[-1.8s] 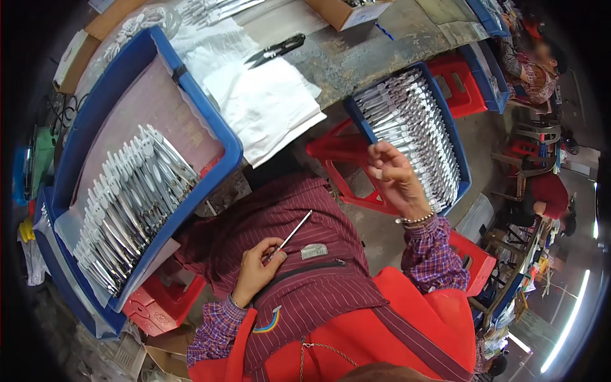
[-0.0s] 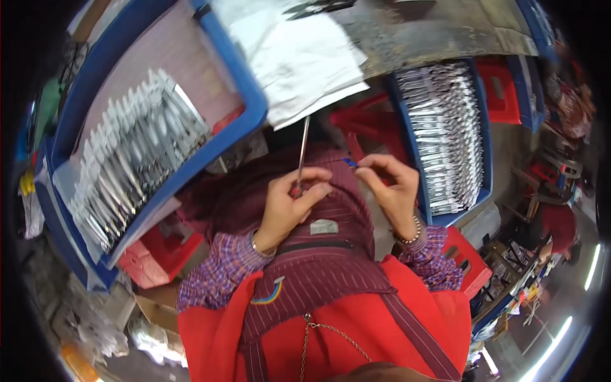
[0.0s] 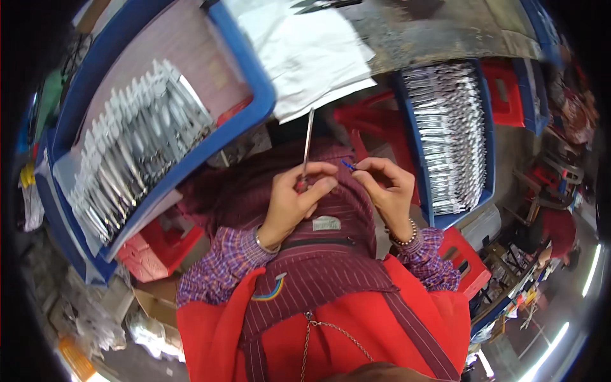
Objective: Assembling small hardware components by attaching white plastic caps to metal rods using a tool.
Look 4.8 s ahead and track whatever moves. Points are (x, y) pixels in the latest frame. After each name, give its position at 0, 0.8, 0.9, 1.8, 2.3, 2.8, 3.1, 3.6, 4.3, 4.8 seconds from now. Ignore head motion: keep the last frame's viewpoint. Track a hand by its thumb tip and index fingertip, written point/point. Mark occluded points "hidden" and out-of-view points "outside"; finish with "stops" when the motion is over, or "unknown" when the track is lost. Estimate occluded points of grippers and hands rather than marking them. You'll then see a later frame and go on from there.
red-handled screwdriver: (306, 156) (315, 181) (315, 182) (323, 193) (327, 204) (315, 194) (311, 186) (317, 195) (309, 187) (307, 187)
small blue plastic stick: (348, 166) (328, 197) (328, 198) (323, 209) (322, 207) (322, 204) (319, 204) (322, 209) (314, 207) (311, 202)
left hand: (329, 184)/(332, 175) (322, 199)/(325, 195) (322, 201)/(325, 196) (318, 213)/(319, 206) (318, 211)/(322, 205) (317, 210)/(316, 205) (317, 208)/(313, 202) (317, 217)/(314, 212) (311, 211)/(306, 205) (308, 208)/(306, 199)
right hand: (359, 171)/(363, 164) (349, 224)/(341, 215) (350, 226)/(341, 217) (347, 237)/(334, 229) (342, 238)/(330, 229) (341, 237)/(330, 228) (342, 238)/(331, 229) (340, 239)/(330, 233) stops

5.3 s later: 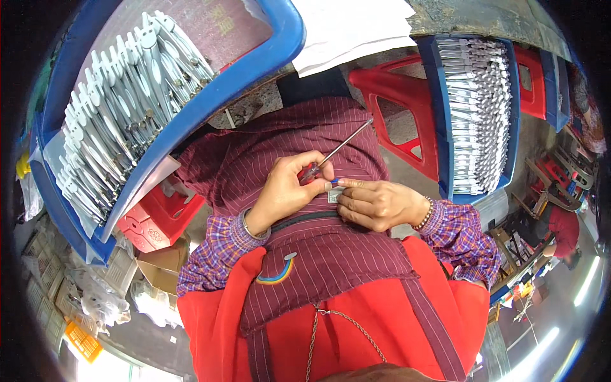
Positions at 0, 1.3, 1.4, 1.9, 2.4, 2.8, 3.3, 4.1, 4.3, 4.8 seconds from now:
red-handled screwdriver: (327, 158) (337, 152) (333, 147) (332, 149) (328, 149) (332, 150) (326, 166) (157, 3) (101, 14) hidden
small blue plastic stick: (335, 181) (345, 172) (346, 170) (390, 144) (506, 21) (516, 29) stops
left hand: (327, 185)/(326, 177) (338, 175)/(332, 169) (340, 174)/(332, 167) (346, 174)/(338, 166) (335, 175)/(330, 169) (339, 173)/(336, 167) (320, 183)/(319, 167) (168, 4)/outside (145, 1)/outside (29, 241)/(25, 211)
right hand: (355, 214)/(345, 206) (348, 178)/(343, 168) (350, 175)/(344, 166) (400, 134)/(392, 131) (511, 21)/(506, 19) (529, 33)/(527, 26) (402, 130)/(399, 128) (337, 159)/(332, 161) (342, 156)/(339, 156) (382, 116)/(384, 148)

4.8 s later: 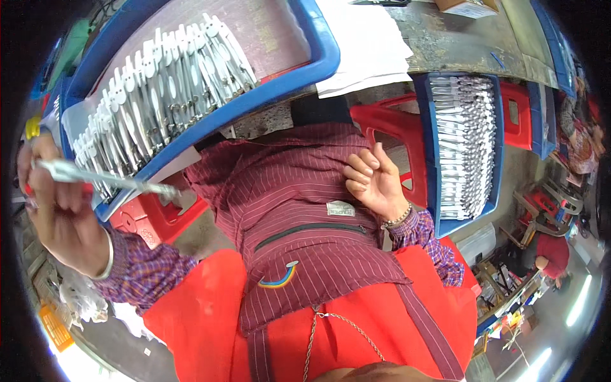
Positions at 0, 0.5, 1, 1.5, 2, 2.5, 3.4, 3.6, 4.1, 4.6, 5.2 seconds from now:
red-handled screwdriver: (29, 196) (215, 190) (284, 157) (292, 155) (301, 181) (290, 187) (291, 182) (293, 176) stops
metal drawing compass with white cap: (107, 179) (288, 198) (331, 193) (329, 183) (353, 174) (348, 170) (341, 166) (338, 167) (332, 168) stops
left hand: (38, 174)/(43, 146) (281, 196)/(274, 181) (322, 179)/(318, 169) (318, 169)/(318, 159) (302, 195)/(300, 171) (282, 203)/(285, 185) (285, 197)/(287, 181) (289, 191)/(289, 178) (281, 174)/(287, 180) (284, 185)/(286, 174) (288, 189)/(294, 169)
right hand: (379, 141)/(379, 168) (373, 143)/(375, 170) (359, 157)/(348, 169) (326, 184)/(318, 173) (352, 156)/(335, 159) (343, 154)/(330, 159) (333, 162)/(326, 157) (331, 162)/(325, 159) (327, 166)/(323, 159) (323, 166)/(325, 162) (324, 164)/(320, 159)

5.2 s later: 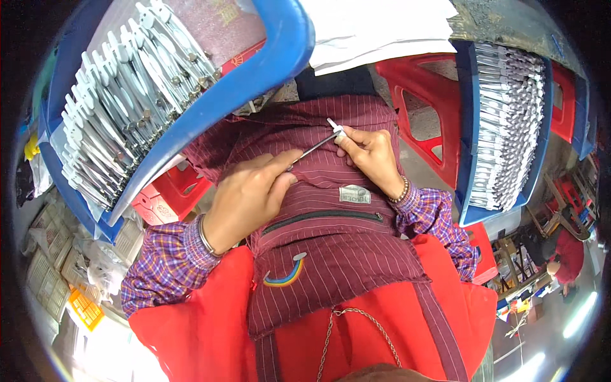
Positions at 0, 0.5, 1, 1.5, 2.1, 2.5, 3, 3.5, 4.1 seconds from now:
left hand: (292, 178)/(298, 154) (289, 168)/(293, 149) (279, 170)/(291, 162) (284, 174)/(292, 161) (281, 183)/(284, 162) (279, 178)/(284, 165) (281, 184)/(288, 164) (282, 182)/(286, 161) (286, 170)/(292, 165)

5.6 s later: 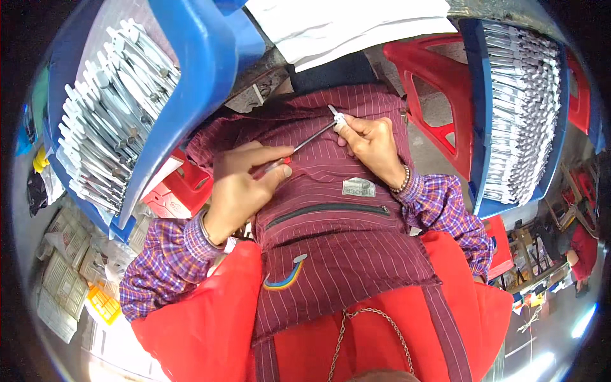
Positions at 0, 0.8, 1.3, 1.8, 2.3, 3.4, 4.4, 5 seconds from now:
red-handled screwdriver: (290, 154) (288, 158) (295, 156) (287, 163) (287, 166) (287, 161) (287, 163) (328, 147)
metal drawing compass with white cap: (347, 130) (348, 130) (347, 130) (346, 131) (347, 131) (346, 132) (345, 132) (345, 167)
left hand: (284, 169)/(288, 151) (277, 156)/(291, 149) (286, 182)/(295, 158) (286, 181)/(290, 155) (280, 164)/(294, 163) (283, 173)/(286, 153) (287, 178)/(289, 155) (327, 161)/(325, 152)
right hand: (338, 126)/(334, 121) (339, 126)/(336, 117) (339, 126)/(336, 119) (337, 127)/(334, 119) (339, 126)/(335, 119) (338, 128)/(335, 121) (338, 127)/(334, 117) (342, 162)/(329, 145)

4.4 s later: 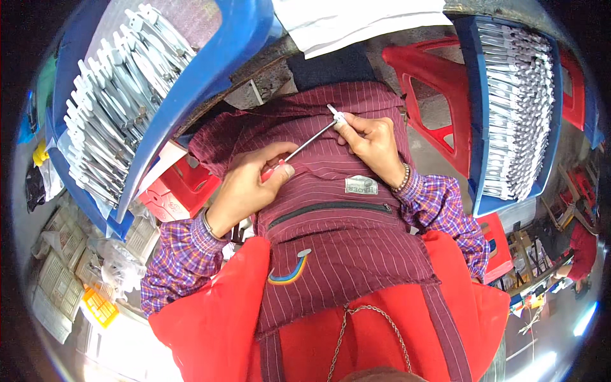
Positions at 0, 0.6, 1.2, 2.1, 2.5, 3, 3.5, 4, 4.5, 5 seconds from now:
red-handled screwdriver: (289, 158) (331, 139) (331, 160) (307, 163) (311, 162) (308, 162) (314, 169) (346, 134) (356, 130) (336, 109)
metal drawing compass with white cap: (347, 129) (347, 159) (340, 173) (380, 139) (384, 142) (382, 142) (383, 141) (373, 155) (371, 161) (386, 139)
left hand: (289, 173)/(291, 150) (330, 153)/(328, 143) (315, 162)/(315, 157) (303, 185)/(301, 160) (304, 184)/(304, 162) (301, 182)/(301, 162) (308, 185)/(313, 166) (347, 150)/(342, 137) (351, 141)/(345, 133) (352, 134)/(346, 140)
right hand: (339, 123)/(336, 114) (344, 155)/(331, 139) (333, 168)/(321, 170) (378, 125)/(368, 112) (381, 126)/(370, 113) (378, 127)/(369, 113) (377, 131)/(369, 118) (372, 138)/(359, 127) (367, 143)/(351, 136) (375, 143)/(373, 123)

